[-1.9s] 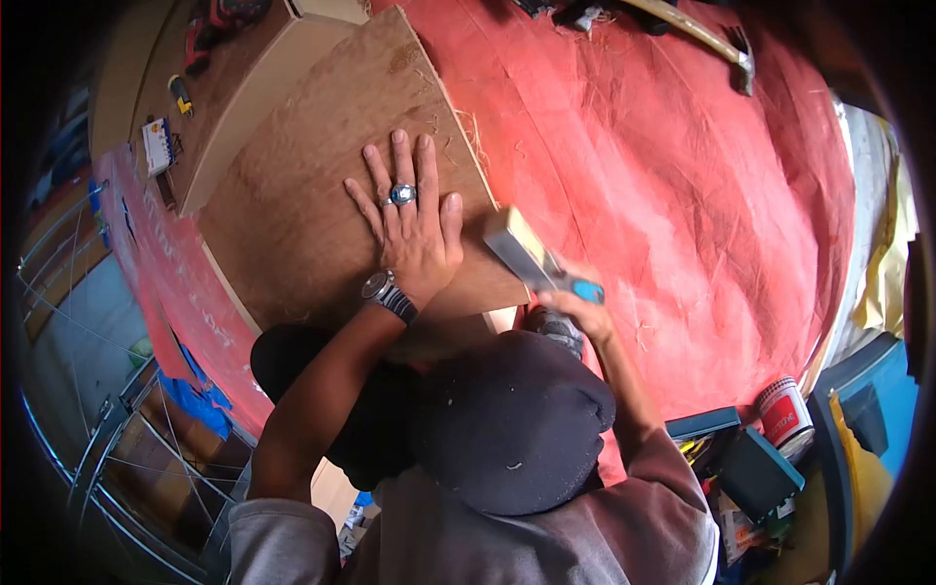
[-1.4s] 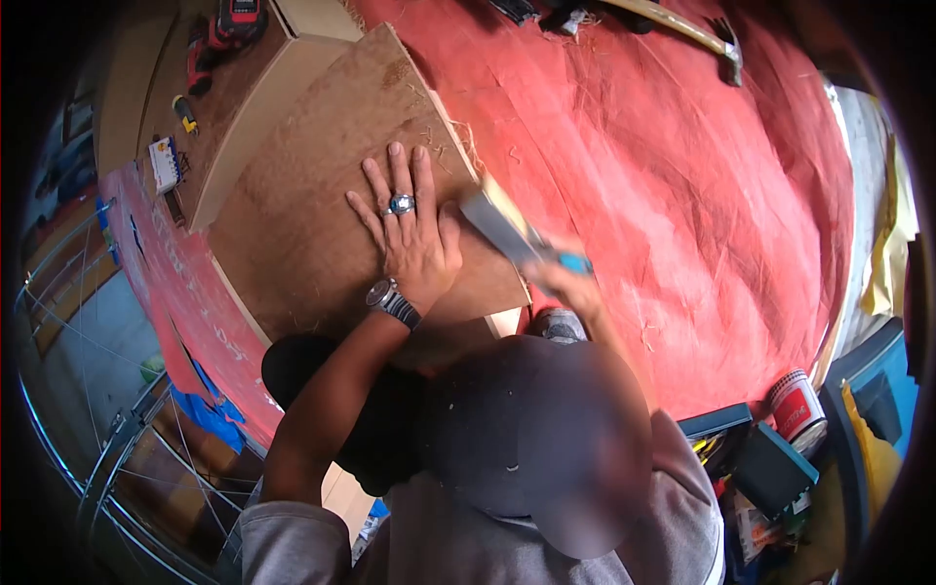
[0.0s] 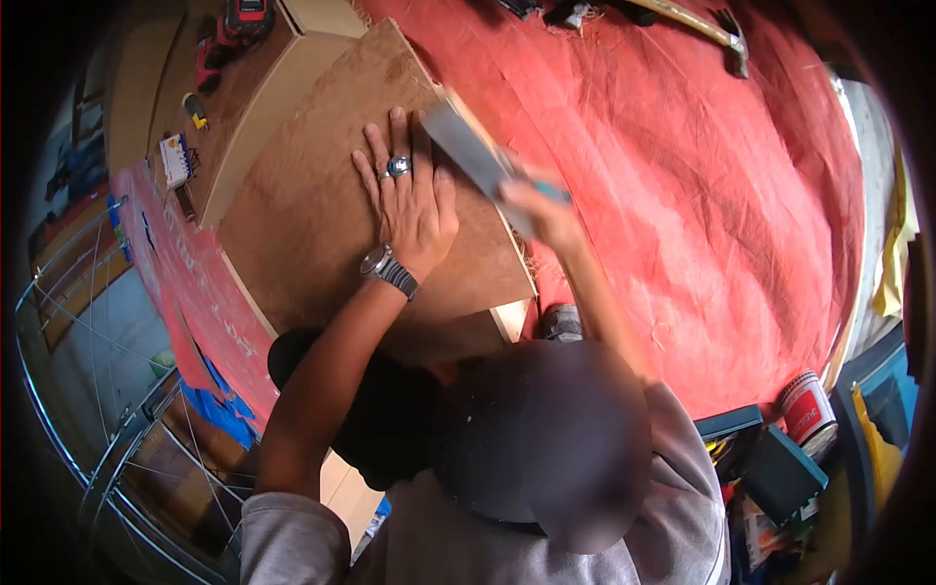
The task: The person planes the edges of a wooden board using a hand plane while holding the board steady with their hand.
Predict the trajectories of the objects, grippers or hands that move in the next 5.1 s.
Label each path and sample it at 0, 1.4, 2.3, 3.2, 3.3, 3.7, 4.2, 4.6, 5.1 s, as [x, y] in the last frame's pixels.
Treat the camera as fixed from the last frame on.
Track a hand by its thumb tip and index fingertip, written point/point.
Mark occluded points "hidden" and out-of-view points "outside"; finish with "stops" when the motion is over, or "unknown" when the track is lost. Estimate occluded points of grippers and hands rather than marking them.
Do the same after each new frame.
hand plane with teal-tipped blade: [480, 164] [539, 258] [463, 134] [519, 222] [479, 146] [533, 256] [540, 252] [507, 199] [471, 135]
right hand: [502, 191]/[483, 165] [547, 285]/[536, 249] [484, 171]/[476, 138] [528, 251]/[514, 225] [500, 174]/[481, 159] [545, 290]/[532, 258] [557, 281]/[545, 234] [529, 233]/[515, 186] [500, 157]/[484, 125]

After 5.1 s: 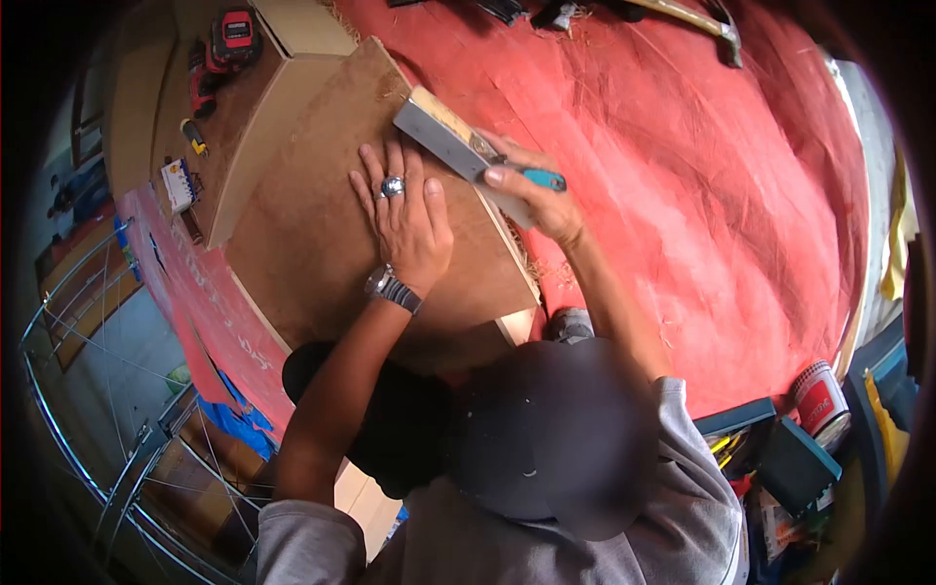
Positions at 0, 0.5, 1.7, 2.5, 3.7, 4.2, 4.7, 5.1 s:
hand plane with teal-tipped blade: [464, 151] [416, 97] [454, 139] [529, 253] [488, 176] [513, 229] [529, 246] [504, 204]
right hand: [493, 172]/[476, 139] [445, 124]/[433, 93] [476, 169]/[469, 136] [545, 280]/[531, 239] [506, 210]/[495, 192] [529, 258]/[518, 220] [545, 282]/[535, 240] [524, 240]/[516, 206]

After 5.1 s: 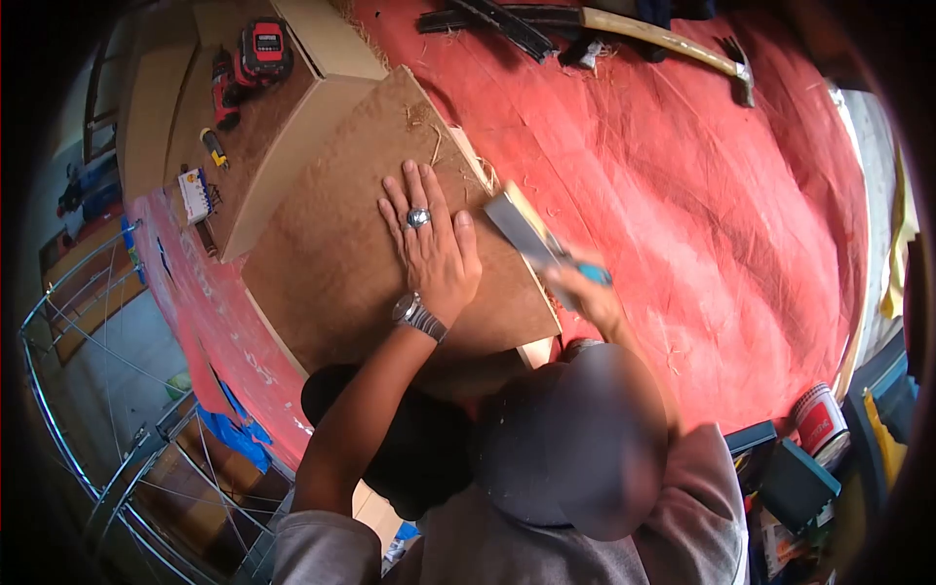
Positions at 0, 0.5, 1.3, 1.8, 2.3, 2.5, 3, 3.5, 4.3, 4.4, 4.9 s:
hand plane with teal-tipped blade: [531, 241] [469, 137] [548, 276] [482, 147] [469, 142] [484, 161] [494, 175] [482, 153] [543, 281] [519, 230] [538, 259]
left hand: [463, 214]/[424, 167] [464, 214]/[424, 167] [401, 89]/[396, 97] stops
right hand: [551, 277]/[541, 243] [488, 158]/[473, 137] [558, 311]/[553, 258] [495, 174]/[483, 140] [482, 174]/[478, 129] [499, 190]/[490, 143] [508, 211]/[498, 166] [498, 185]/[491, 156] [553, 309]/[542, 262] [530, 259]/[526, 213] [552, 292]/[545, 246]

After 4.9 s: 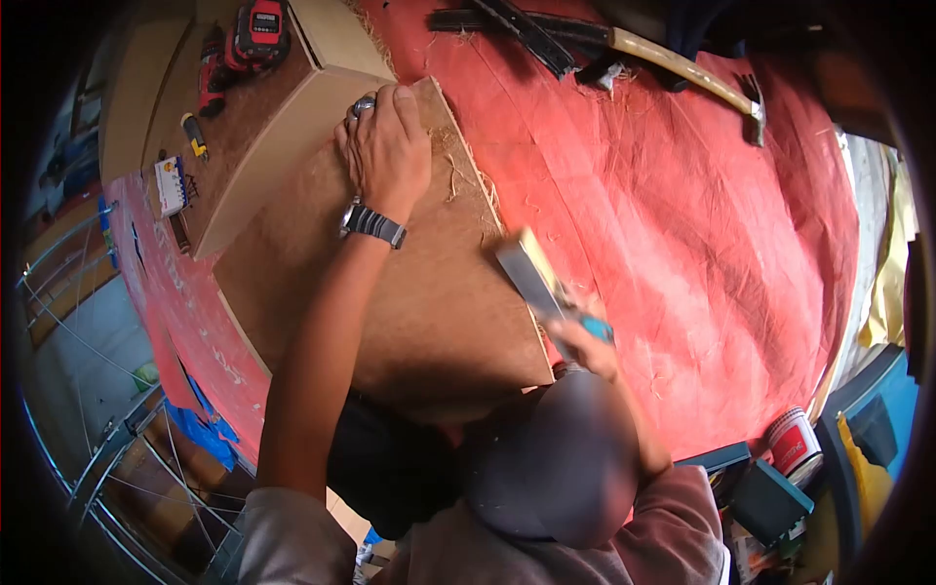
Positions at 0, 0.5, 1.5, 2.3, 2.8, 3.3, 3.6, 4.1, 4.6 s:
hand plane with teal-tipped blade: [540, 290] [538, 289] [526, 256] [479, 162] [467, 119] [594, 288] [680, 331] [780, 342] [634, 565]
left hand: [409, 94]/[402, 94] [407, 93]/[400, 93] [405, 93]/[400, 91] [400, 91]/[395, 89] [396, 89]/[391, 89] [395, 89]/[392, 91] [412, 109]/[374, 76] [533, 323]/[556, 306] outside/[647, 413]
right hand: [554, 326]/[546, 274] [553, 327]/[538, 275] [539, 287]/[531, 239] [506, 203]/[490, 180] [481, 147]/[467, 121] [601, 299]/[590, 296] [684, 354]/[674, 368] [778, 363]/[757, 371] outside/[802, 486]

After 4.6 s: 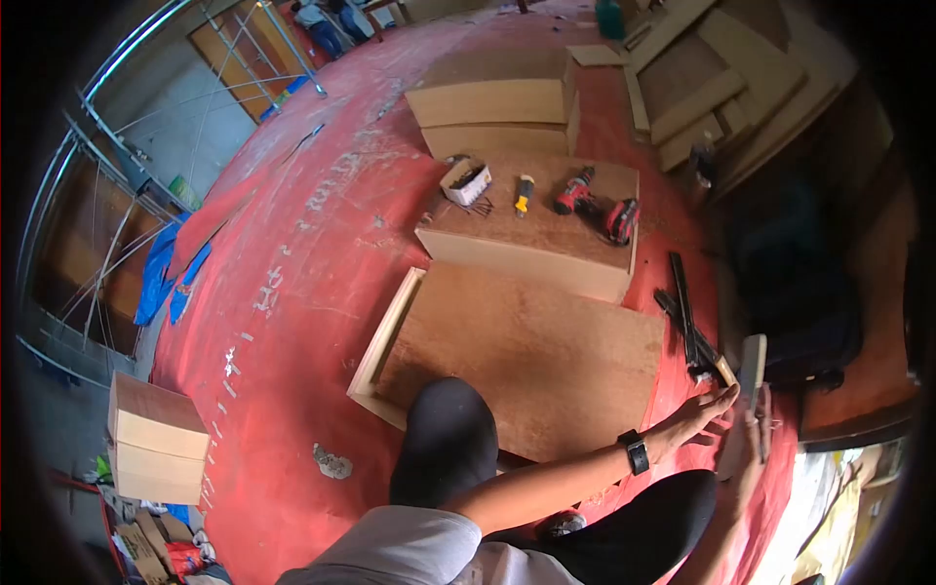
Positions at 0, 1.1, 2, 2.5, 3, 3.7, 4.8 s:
hand plane with teal-tipped blade: [746, 402] [697, 378] [702, 397] [692, 397] [696, 394] [676, 396] [658, 389]
left hand: [733, 396]/[733, 409] [707, 376]/[693, 378] [713, 396]/[693, 396] [707, 394]/[688, 402] [706, 395]/[687, 391] [688, 380]/[686, 394] [661, 365]/[670, 386]
right hand: [752, 413]/[761, 389] [732, 424]/[724, 401] [708, 421]/[701, 396] [702, 411]/[695, 394] [697, 412]/[691, 397] [712, 407]/[699, 413] [721, 418]/[704, 434]

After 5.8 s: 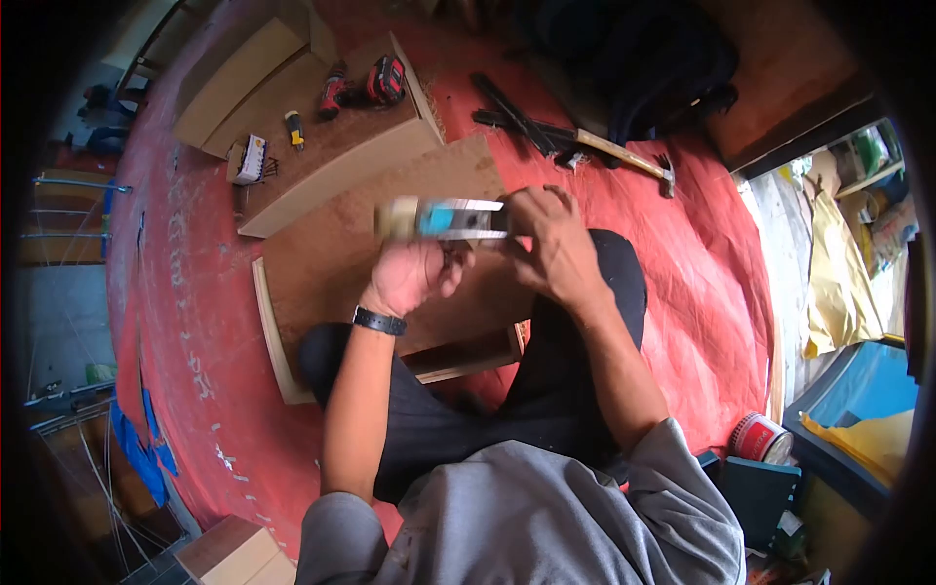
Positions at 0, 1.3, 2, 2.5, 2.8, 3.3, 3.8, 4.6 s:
hand plane with teal-tipped blade: [465, 221] [487, 117] [507, 170] [516, 201] [489, 127] [484, 123] [506, 178] [490, 126]
left hand: [424, 209]/[468, 223] [462, 214]/[453, 183] stops
right hand: [501, 242]/[507, 213] [488, 119]/[486, 120] [505, 181]/[508, 180] [513, 208]/[517, 213] [488, 134]/[490, 140] [486, 133]/[489, 138] [509, 187]/[509, 182] [494, 127]/[484, 134]

